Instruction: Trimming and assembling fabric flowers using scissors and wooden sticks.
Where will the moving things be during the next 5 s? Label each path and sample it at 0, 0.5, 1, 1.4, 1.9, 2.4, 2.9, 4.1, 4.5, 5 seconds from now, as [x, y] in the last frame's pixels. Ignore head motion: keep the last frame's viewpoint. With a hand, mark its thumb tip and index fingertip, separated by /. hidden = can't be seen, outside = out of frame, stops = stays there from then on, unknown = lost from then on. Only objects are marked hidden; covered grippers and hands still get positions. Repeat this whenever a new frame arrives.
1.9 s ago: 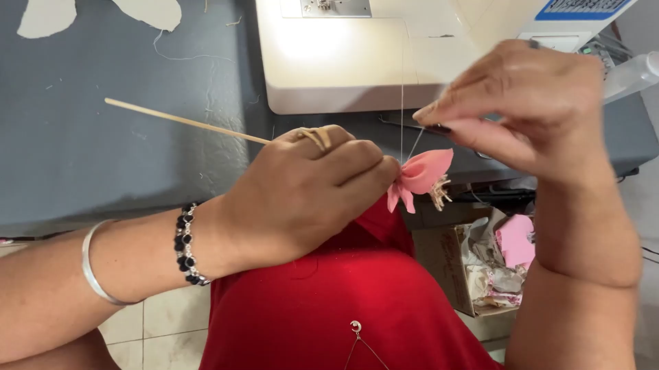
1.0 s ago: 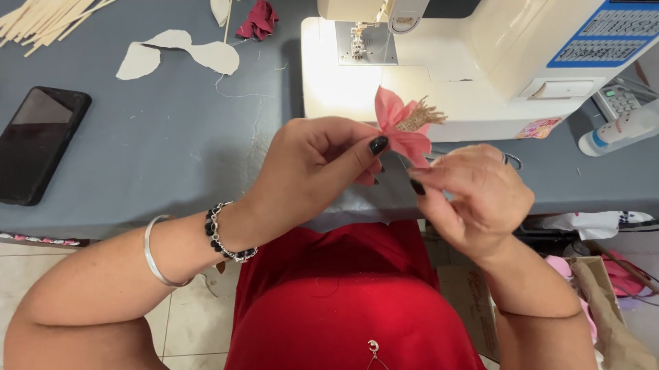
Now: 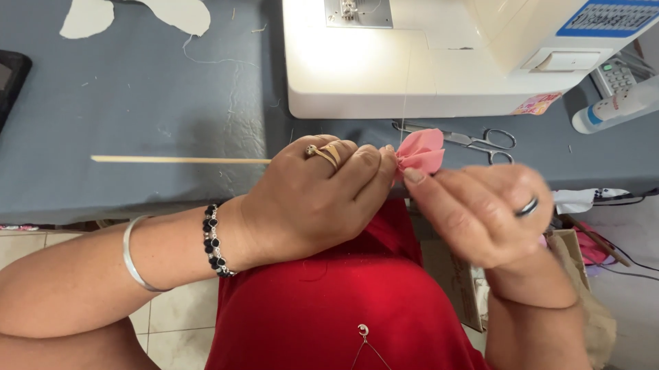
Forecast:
pink fabric flower on a wooden stick: [414, 156] [411, 189] [370, 132] [282, 64] [201, 57] [214, 71] [219, 73] [242, 61] [249, 63] [252, 68]
silver metal scissors: [465, 141] [465, 141] [465, 141] [460, 140] [444, 165] [337, 160] [322, 161] [399, 94] [390, 97] [411, 83]
left hand: [379, 151]/[387, 153] [381, 182]/[387, 174] [337, 149]/[360, 141] [258, 102]/[288, 83] [211, 101]/[219, 96] [225, 113]/[238, 99] [227, 113]/[230, 98] [239, 93]/[272, 105] [250, 94]/[263, 122] [251, 98]/[262, 120]
right hand: [428, 178]/[416, 169] [413, 141]/[404, 139] [432, 185]/[417, 193] [509, 165]/[489, 137] [475, 206]/[464, 186] [436, 192]/[364, 226] [418, 206]/[367, 228] [394, 120]/[448, 87] [390, 115]/[437, 83] [403, 106]/[464, 71]

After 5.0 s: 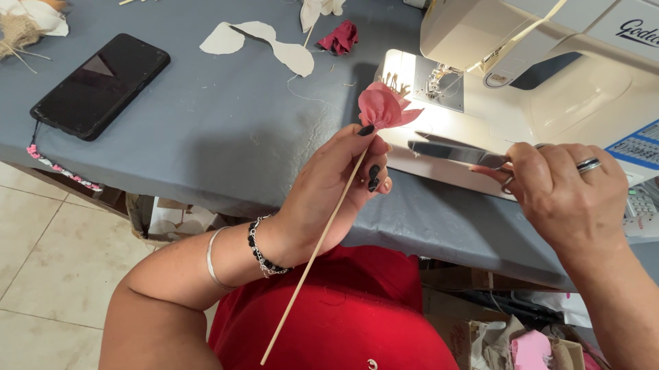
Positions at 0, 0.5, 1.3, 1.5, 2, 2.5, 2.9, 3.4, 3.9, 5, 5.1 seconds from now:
pink fabric flower on a wooden stick: [382, 113] [391, 117] [388, 117] [392, 118] [395, 122] [398, 125] [370, 114] [353, 183] [381, 225] [397, 204] [397, 216]
silver metal scissors: [482, 157] [467, 155] [475, 165] [466, 166] [468, 167] [468, 167] [480, 212] [474, 213] stops
left hand: [371, 133]/[375, 152] [378, 136]/[388, 157] [375, 137]/[375, 158] [379, 139]/[380, 159] [382, 141]/[377, 165] [386, 145]/[381, 166] [356, 140]/[369, 147] [339, 196]/[339, 189] [366, 236]/[364, 227] [387, 213]/[396, 209] [386, 228]/[391, 220]
right hand: [467, 173]/[525, 160] [469, 165]/[516, 158] [464, 190]/[512, 166] [459, 194]/[506, 166] [463, 182]/[513, 169] [464, 180]/[511, 169] [505, 226]/[515, 222] [401, 241]/[401, 208] [352, 243]/[364, 239] [371, 250]/[367, 249] [371, 252]/[370, 255]

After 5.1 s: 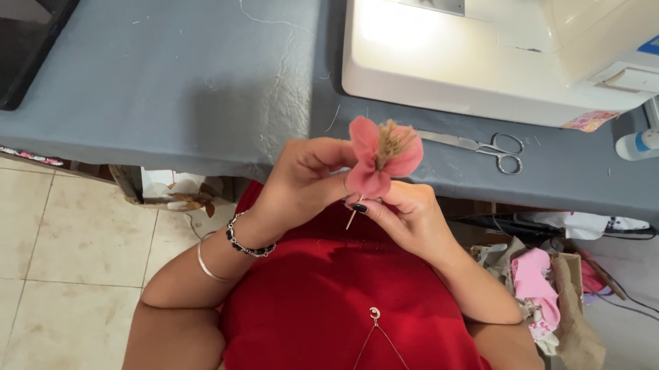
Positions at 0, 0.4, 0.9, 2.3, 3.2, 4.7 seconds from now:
pink fabric flower on a wooden stick: [380, 160] [376, 199] [380, 204] [377, 208] [382, 203] [385, 185]
left hand: [366, 177]/[372, 167] [371, 209]/[367, 204] [376, 205]/[375, 202] [366, 206]/[367, 193] [370, 203]/[379, 187] [368, 193]/[379, 180]
right hand: [354, 203]/[354, 207] [381, 207]/[383, 215] [403, 210]/[404, 204] [397, 218]/[398, 205] [381, 220]/[410, 218] [398, 187]/[397, 202]

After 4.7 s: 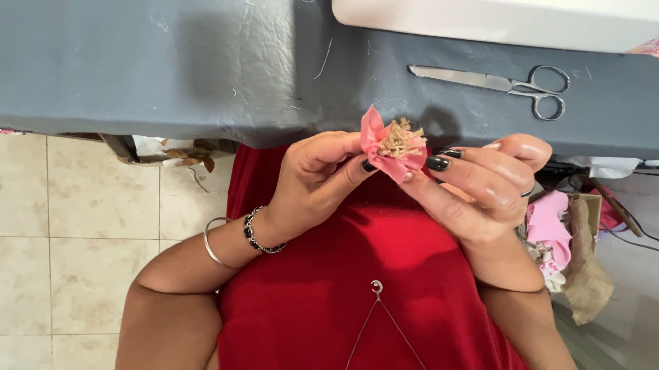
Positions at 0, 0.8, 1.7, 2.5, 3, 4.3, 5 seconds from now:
pink fabric flower on a wooden stick: [391, 150] [395, 158] [403, 159] [403, 176] [404, 190] [385, 217] [381, 211]
left hand: [370, 161]/[384, 143] [375, 174]/[385, 161] [376, 175]/[394, 158] [380, 186]/[394, 166] [384, 189]/[399, 173] [369, 204]/[385, 203] [362, 199]/[381, 192]
right hand: [408, 151]/[407, 174] [397, 170]/[423, 172] [392, 166]/[408, 166] [400, 230]/[425, 203] [412, 189]/[423, 219] [412, 195]/[419, 197] [413, 203]/[407, 200]

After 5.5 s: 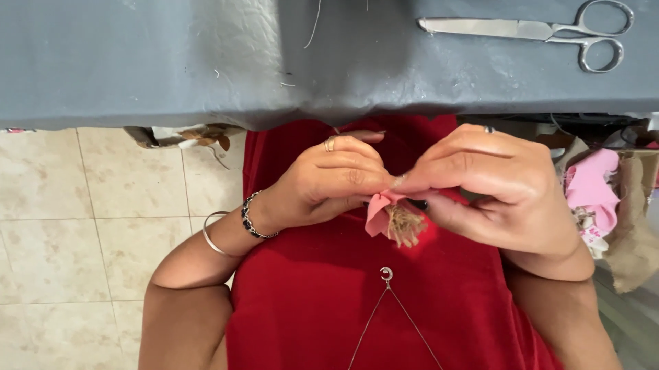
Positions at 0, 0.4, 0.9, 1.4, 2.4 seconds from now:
pink fabric flower on a wooden stick: [392, 216] [405, 234] [406, 231] [379, 191] [301, 90]
left hand: [373, 199]/[393, 189] [392, 217]/[406, 197] [375, 213]/[397, 208] [349, 182]/[365, 174] [272, 139]/[294, 129]
right hand: [417, 187]/[402, 182] [436, 226]/[427, 218] [441, 222]/[435, 214] [414, 170]/[410, 135] [318, 193]/[302, 187]

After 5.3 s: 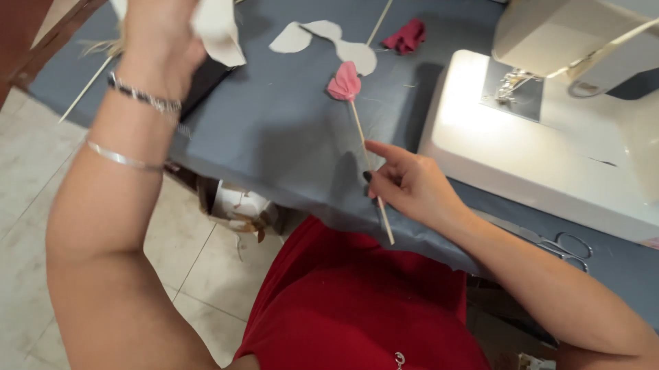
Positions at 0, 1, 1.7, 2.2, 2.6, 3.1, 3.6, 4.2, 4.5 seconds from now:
pink fabric flower on a wooden stick: [347, 88] [362, 112] stops
cream gathered fabric petal strip: [214, 29] [493, 274] [497, 244] [475, 251] [489, 256] [551, 252] [534, 256] [517, 265] [535, 296]
left hand: [245, 4]/outside [436, 272]/[474, 252] [462, 235]/[470, 225] [468, 217]/[504, 210] [510, 238]/[529, 213] [498, 283]/[505, 257] [471, 259]/[487, 257] [491, 217]/[487, 230] [465, 289]/[456, 290]
right hand: [372, 181]/[365, 144] [543, 252]/[562, 250] [606, 291]/[621, 279] [505, 253]/[503, 232] [490, 255]/[498, 245] [559, 263]/[574, 237] [573, 268]/outside [536, 292]/[549, 294] [568, 270]/[593, 252]

